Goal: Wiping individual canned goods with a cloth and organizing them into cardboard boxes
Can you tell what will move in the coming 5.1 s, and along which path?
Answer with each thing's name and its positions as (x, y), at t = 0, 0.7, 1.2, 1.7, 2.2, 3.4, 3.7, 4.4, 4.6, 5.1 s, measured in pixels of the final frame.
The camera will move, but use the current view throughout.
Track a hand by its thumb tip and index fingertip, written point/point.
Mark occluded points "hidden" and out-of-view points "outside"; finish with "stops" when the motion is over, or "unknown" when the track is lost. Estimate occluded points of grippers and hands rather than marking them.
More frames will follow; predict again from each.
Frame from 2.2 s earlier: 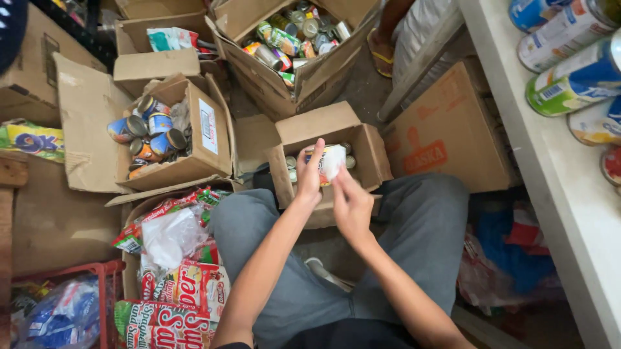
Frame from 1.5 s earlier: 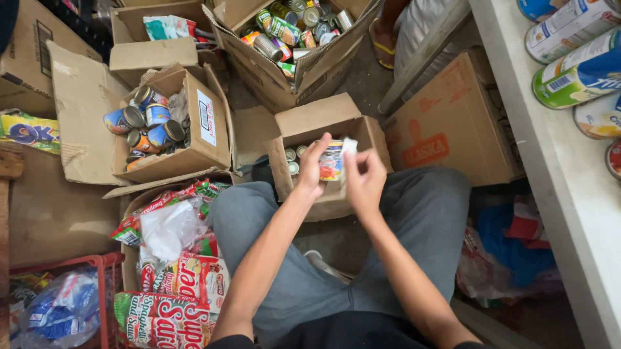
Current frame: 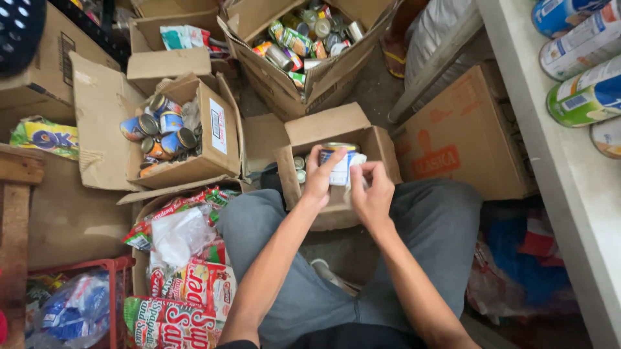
blue-labeled can: (338, 165) (345, 162) (341, 172) (350, 178) (359, 173) (351, 176) (348, 174) (340, 166) (330, 160) (340, 160)
white wiping cloth: (355, 170) (361, 175) (356, 170) (364, 159) (391, 168) (358, 213) (355, 211) (365, 192) (383, 171) (363, 156)
left hand: (349, 150)/(338, 149) (338, 146)/(344, 143) (334, 151)/(339, 158) (347, 155)/(352, 160) (379, 198)/(366, 155) (360, 186)/(355, 160) (357, 186)/(353, 159) (353, 183)/(339, 149) (315, 137)/(332, 144) (327, 134)/(340, 148)
right hand: (353, 166)/(358, 171) (363, 161)/(362, 170) (349, 174)/(358, 166) (361, 161)/(366, 166) (394, 157)/(397, 156) (358, 197)/(365, 196) (356, 192)/(361, 192) (368, 178)/(370, 176) (394, 157)/(396, 161) (355, 166)/(357, 156)

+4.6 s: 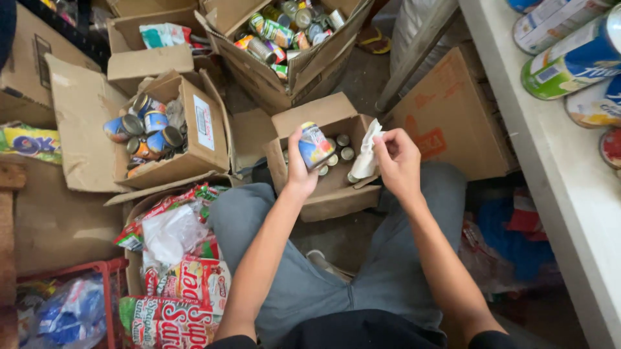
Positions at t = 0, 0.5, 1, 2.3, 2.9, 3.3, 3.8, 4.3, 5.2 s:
blue-labeled can: (314, 146) (325, 146) (321, 148) (329, 155) (323, 155) (325, 191) (330, 178) (337, 174) (337, 174)
white wiping cloth: (367, 153) (345, 139) (341, 153) (353, 154) (382, 158) (404, 165) (407, 176) (403, 177) (373, 167)
left hand: (297, 124)/(316, 131) (309, 120)/(324, 134) (316, 130)/(318, 145) (328, 137)/(324, 150) (332, 167)/(315, 144) (324, 186)/(330, 182) (333, 178)/(336, 171) (332, 171)/(332, 160) (155, 174)/(126, 180)
right hand: (376, 139)/(379, 143) (338, 150)/(339, 140) (332, 160)/(334, 156) (347, 157)/(348, 156) (384, 159)/(387, 155) (406, 168)/(408, 165) (407, 183)/(411, 177) (404, 184)/(407, 178) (377, 168)/(381, 167)

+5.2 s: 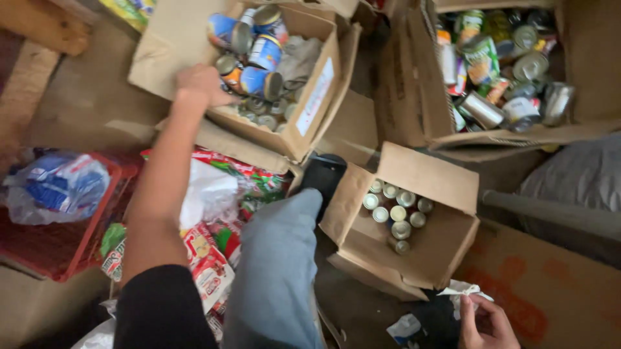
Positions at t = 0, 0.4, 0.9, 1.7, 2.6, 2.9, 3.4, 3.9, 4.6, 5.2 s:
orange and black can: hidden (235, 97) (394, 248) outside outside outside outside outside outside outside
white wiping cloth: (462, 293) (464, 282) (505, 327) outside (475, 331) (464, 328) (509, 331) outside outside outside
left hand: (239, 103)/(209, 86) (243, 101)/(206, 74) (344, 163)/(407, 155) (472, 275)/(496, 286) (466, 278)/(479, 294) (458, 269)/(475, 289) (485, 293)/(494, 298) (477, 288)/(506, 303) outside/(529, 322) (449, 293)/(475, 274)
right hand: (466, 301)/(471, 301) (469, 289)/(474, 288) (491, 340)/(517, 332) outside outside/(438, 343) outside/(432, 344) (423, 344)/(485, 341) outside outside outside

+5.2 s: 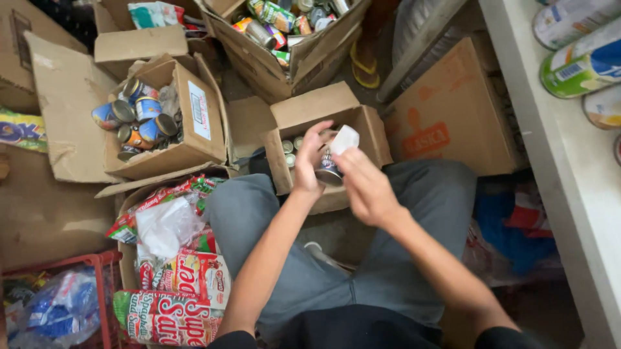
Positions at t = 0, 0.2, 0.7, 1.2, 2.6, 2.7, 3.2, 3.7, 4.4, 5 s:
orange and black can: (330, 167) (311, 145) (216, 205) (163, 300) (167, 328) (183, 317) (181, 283) (180, 303) (273, 237) (319, 230)
white wiping cloth: (343, 141) (309, 155) (200, 167) (121, 305) hidden hidden (156, 284) (163, 283) (298, 225) (306, 191)
left hand: (312, 136)/(329, 121) (302, 137)/(321, 143) (197, 201)/(194, 182) (123, 317)/(148, 285) (149, 336)/(142, 314) (162, 330)/(147, 304) (162, 293)/(165, 263) (162, 302)/(140, 278) (270, 257)/(252, 195) (279, 216)/(324, 207)
right hand: (343, 177)/(333, 156) (302, 199)/(296, 171) (225, 204)/(203, 178) (158, 340)/(121, 322) outside/(114, 342) (152, 335)/(115, 318) (194, 320)/(157, 303) (203, 319)/(165, 297) (280, 196)/(274, 184) (331, 237)/(300, 200)

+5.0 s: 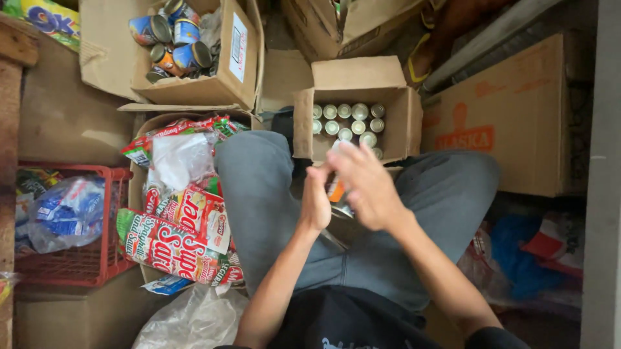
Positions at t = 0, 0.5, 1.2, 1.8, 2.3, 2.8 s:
orange and black can: (340, 192) (370, 185) (358, 203) (353, 181) (347, 140) (335, 172)
white wiping cloth: (340, 147) (360, 174) (369, 177) (361, 161) (420, 170) (421, 191)
left hand: (304, 167)/(350, 171) (318, 158)/(372, 166) (325, 153)/(367, 175) (365, 200)/(351, 156) (347, 158)/(340, 134) (344, 171)/(332, 174)
right hand: (353, 200)/(330, 155) (367, 227)/(340, 182) (396, 199)/(364, 162) (372, 169)/(363, 162) (438, 158)/(436, 151) (439, 182)/(433, 176)

